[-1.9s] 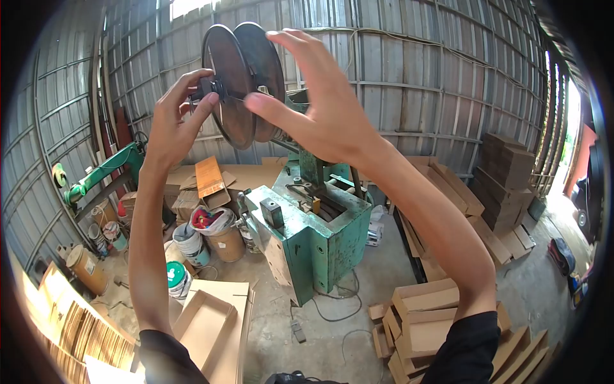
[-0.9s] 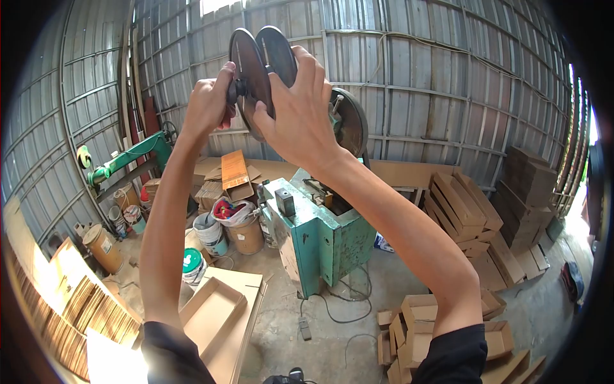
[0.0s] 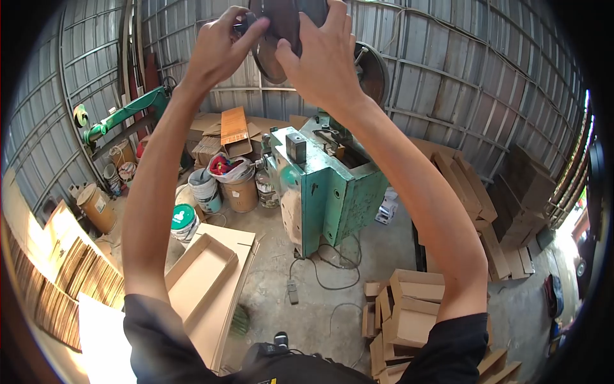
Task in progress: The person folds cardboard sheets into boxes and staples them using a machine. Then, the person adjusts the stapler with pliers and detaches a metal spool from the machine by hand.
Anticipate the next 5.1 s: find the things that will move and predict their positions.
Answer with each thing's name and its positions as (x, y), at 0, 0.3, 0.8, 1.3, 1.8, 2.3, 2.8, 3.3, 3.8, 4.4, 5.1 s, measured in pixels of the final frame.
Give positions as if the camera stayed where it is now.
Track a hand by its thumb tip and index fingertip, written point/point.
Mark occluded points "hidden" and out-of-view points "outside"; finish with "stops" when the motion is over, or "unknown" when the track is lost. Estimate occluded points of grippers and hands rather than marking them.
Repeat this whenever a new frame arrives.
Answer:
bent metal wire pin: hidden hidden hidden hidden hidden hidden hidden (234, 31) (227, 29) (225, 27) (211, 26)
left hand: (265, 21)/(251, 17) (258, 16)/(251, 30) (253, 13)/(247, 32) (251, 8)/(239, 42) (247, 7)/(242, 43) (247, 6)/(242, 44) (249, 3)/(244, 45) (237, 47)/(237, 24) (217, 30)/(219, 26) (212, 28)/(212, 25) (212, 33)/(212, 22)
right hand: (283, 42)/(298, 24) (282, 43)/(293, 24) (284, 40)/(302, 15) (278, 39)/(288, 4) (280, 40)/(296, 9) (278, 40)/(294, 10) (278, 43)/(294, 14) (280, 44)/(298, 14) (279, 48)/(300, 15) (277, 49)/(295, 25) (207, 29)/(212, 19)

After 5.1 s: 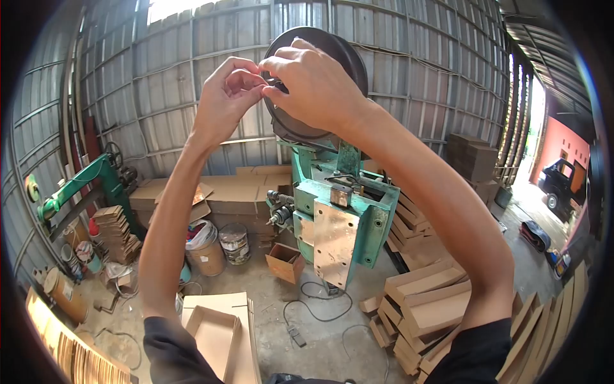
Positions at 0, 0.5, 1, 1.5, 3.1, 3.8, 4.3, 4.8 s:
bent metal wire pin: (267, 81) (273, 90) (282, 86) (274, 87) (286, 83) (334, 277) (326, 382) outside
left hand: (266, 88)/(261, 74) (265, 90)/(273, 96) (267, 94)/(275, 102) (262, 83)/(265, 95) (264, 84)/(273, 95) (318, 271)/(310, 269) unknown
right hand: (270, 84)/(272, 72) (276, 78)/(280, 70) (292, 80)/(290, 75) (285, 76)/(288, 76) (299, 69)/(298, 82) (355, 281)/(362, 286) unknown

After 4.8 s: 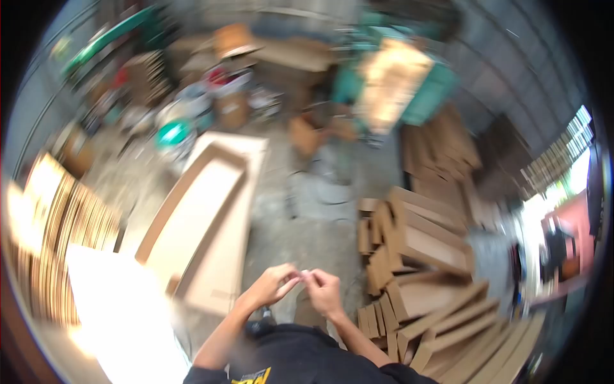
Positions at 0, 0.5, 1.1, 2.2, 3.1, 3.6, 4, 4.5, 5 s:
dark metal spool: outside outside outside outside outside outside (307, 62) (343, 161) (370, 221)
bent metal wire pin: (301, 275) (217, 294) hidden hidden hidden hidden hidden hidden hidden
left hand: (296, 281)/(295, 276) (203, 296)/(204, 295) (238, 229)/(239, 225) outside outside outside (359, 18)/(344, 24) (396, 151)/(375, 124) (400, 221)/(399, 195)
right hand: (305, 275)/(302, 279) (233, 326)/(234, 320) (301, 308)/(302, 300) outside outside outside (406, 54)/(361, 35) (397, 159)/(363, 150) (406, 216)/(372, 217)

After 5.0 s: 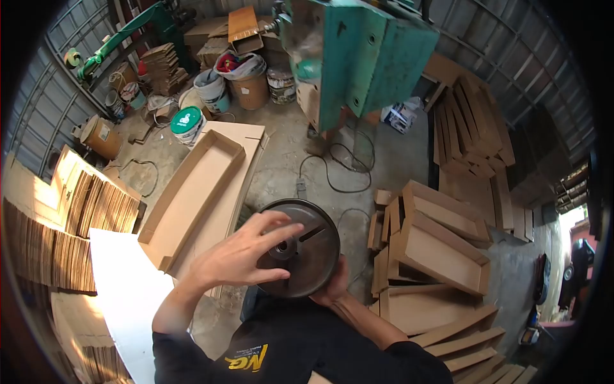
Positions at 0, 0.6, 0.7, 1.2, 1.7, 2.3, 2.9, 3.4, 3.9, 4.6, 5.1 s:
dark metal spool: (293, 249) (323, 293) (321, 299) (334, 306) (405, 256) (411, 243) (334, 280) (252, 305) (233, 270) (185, 251) (174, 254)
left hand: (288, 271)/(296, 236) (309, 308)/(322, 281) (312, 309)/(313, 283) (323, 323)/(340, 298) (413, 256)/(402, 244) (415, 242)/(407, 227) (322, 297)/(324, 274) (242, 315)/(237, 300) (220, 272)/(215, 261) (171, 246)/(169, 239) (161, 250)/(161, 242)
right hand: (343, 252)/(304, 242) (353, 308)/(331, 289) (350, 316)/(329, 296) (357, 320)/(339, 303) (419, 271)/(402, 259) (423, 256)/(407, 246) (360, 288)/(337, 279) (286, 302)/(266, 298) (263, 266)/(244, 265) (212, 252)/(199, 249) (200, 257)/(189, 252)

